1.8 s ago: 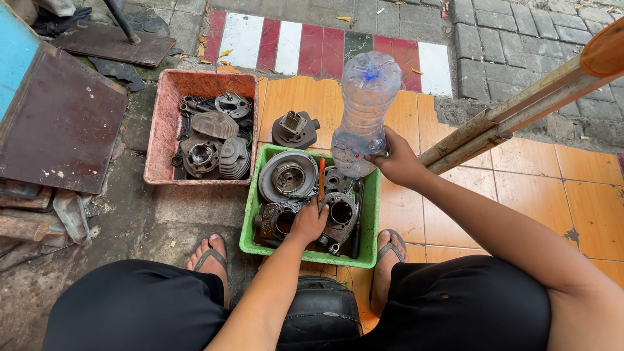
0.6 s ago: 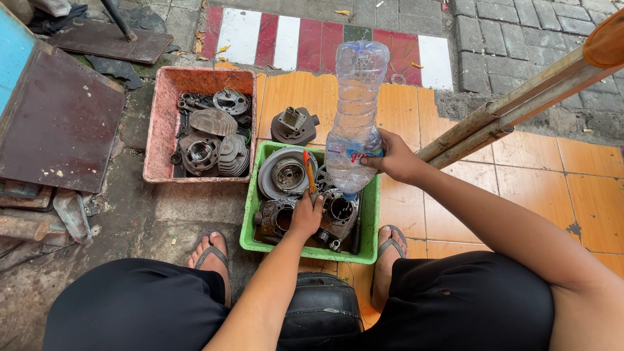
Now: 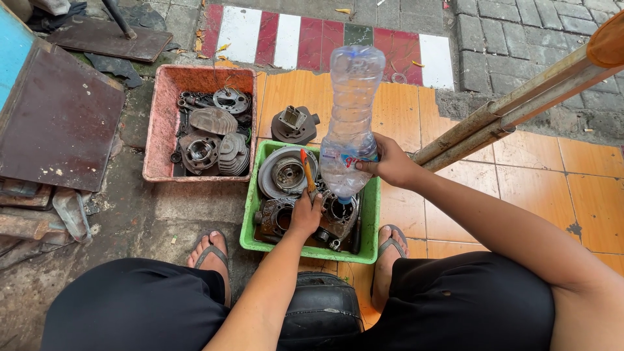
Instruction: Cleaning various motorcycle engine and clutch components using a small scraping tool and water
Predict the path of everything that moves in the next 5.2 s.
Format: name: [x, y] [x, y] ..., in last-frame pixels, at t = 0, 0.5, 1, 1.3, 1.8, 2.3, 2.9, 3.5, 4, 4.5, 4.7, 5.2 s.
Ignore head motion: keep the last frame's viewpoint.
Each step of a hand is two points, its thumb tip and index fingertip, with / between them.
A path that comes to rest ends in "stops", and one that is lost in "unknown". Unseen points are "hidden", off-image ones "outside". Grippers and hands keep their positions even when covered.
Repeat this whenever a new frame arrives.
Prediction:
clear plastic bottle with blue cap: [351, 122] [361, 112] [393, 128] [450, 159] [411, 188] [417, 181] stops
small orange-handled brush: [308, 174] [297, 171] [301, 174] [307, 174] [322, 182] [342, 187] [336, 186] [335, 177] [332, 176] [352, 180] [353, 182] [355, 187]
left hand: [316, 194]/[307, 189] [311, 190]/[310, 188] [313, 193]/[314, 195] [319, 196]/[318, 198] [326, 203]/[317, 196] [340, 201]/[333, 189] [334, 206]/[315, 199] stops
right hand: [352, 166]/[351, 144] [349, 159]/[354, 139] [410, 152]/[409, 131] [434, 165]/[436, 156] [412, 182]/[409, 178] [345, 174]/[345, 176] [333, 187]/[339, 182] [332, 180]/[335, 180] [330, 179]/[330, 180] [347, 179]/[348, 180] [349, 189]/[351, 191] [351, 191]/[356, 192]

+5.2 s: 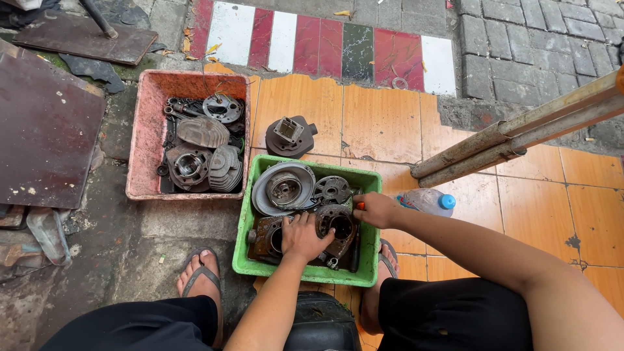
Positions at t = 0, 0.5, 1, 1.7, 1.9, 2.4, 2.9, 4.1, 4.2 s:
small orange-handled brush: [358, 208] [357, 203] [348, 197] [350, 199] [351, 200] [345, 202] [339, 196] [347, 199] [348, 196]
right hand: [354, 212]/[358, 212] [354, 205]/[357, 206] [344, 200]/[345, 200] [346, 200]/[351, 203] [347, 203]/[352, 206] [340, 202]/[345, 206] [335, 196]/[337, 197] [341, 197]/[344, 200] [343, 194]/[345, 197]

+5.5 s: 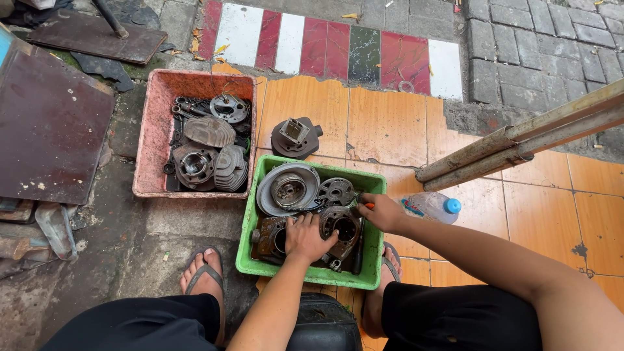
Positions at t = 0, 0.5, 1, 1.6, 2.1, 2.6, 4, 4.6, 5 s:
small orange-handled brush: [364, 207] [361, 205] [330, 211] [321, 242] [327, 234] [324, 238] [342, 250] [337, 225] [332, 224]
left hand: [338, 231]/[318, 220] [338, 231]/[319, 220] [335, 249]/[310, 222] [313, 253]/[306, 234] stops
right hand: [359, 205]/[362, 209] [358, 205]/[363, 209] [325, 217]/[329, 213] [321, 252]/[320, 243] [330, 243]/[327, 232] [330, 250]/[333, 242] [339, 259]/[339, 252] [333, 228]/[334, 225] [325, 231]/[328, 228]

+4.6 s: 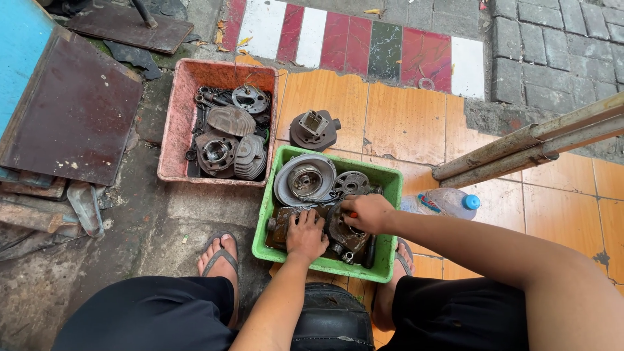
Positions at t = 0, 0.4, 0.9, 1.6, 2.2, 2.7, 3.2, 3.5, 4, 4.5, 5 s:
small orange-handled brush: [350, 215] [345, 214] [351, 202] [353, 200] [354, 194] stops
right hand: [345, 218]/[346, 215] [338, 221]/[341, 219] [346, 204]/[348, 202] [347, 204]/[350, 204] [346, 195]/[349, 195] [347, 198]/[347, 197] [353, 198]/[357, 198] [357, 197]/[363, 200] [354, 189]/[358, 192] [351, 199]/[354, 197] [355, 197]/[360, 197]

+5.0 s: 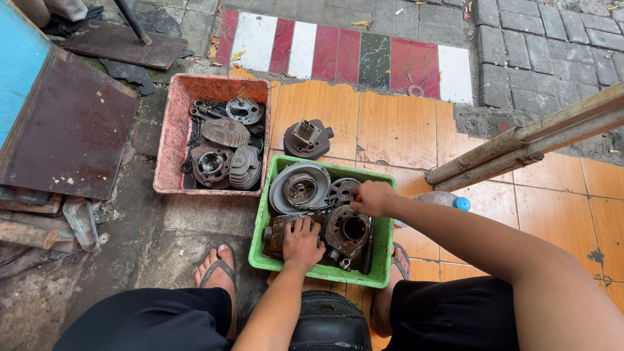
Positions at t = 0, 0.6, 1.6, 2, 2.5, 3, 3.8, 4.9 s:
small orange-handled brush: [355, 201] [368, 207] [386, 247] [372, 266] [376, 269] [386, 262] [375, 258] [348, 269]
left hand: [321, 245]/[315, 233] [324, 244]/[318, 231] [334, 237]/[328, 226] [332, 242]/[327, 227] stops
right hand: [350, 204]/[356, 203] [362, 211]/[364, 205] [385, 242]/[381, 245] [366, 264]/[359, 265] [377, 266]/[368, 270] [385, 257]/[380, 260] [379, 255]/[372, 256] [345, 271]/[344, 262]

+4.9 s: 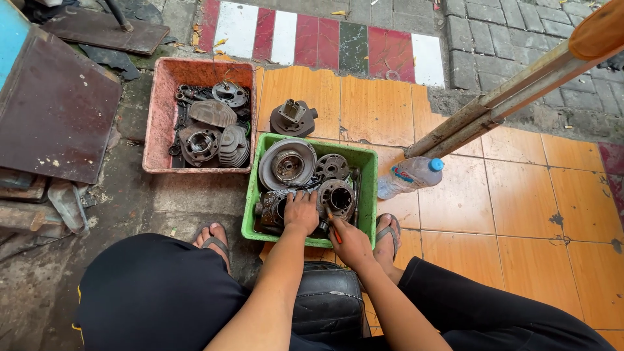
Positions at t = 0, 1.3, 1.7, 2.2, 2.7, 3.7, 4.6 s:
small orange-handled brush: [334, 229] [338, 230] [350, 198] [334, 171] [325, 179] [346, 163] [324, 171]
right hand: [332, 231]/[331, 224] [334, 232]/[333, 230] [344, 201]/[342, 200] [332, 176]/[331, 175] [323, 183]/[326, 179] [342, 162]/[350, 165] [320, 173]/[321, 176]

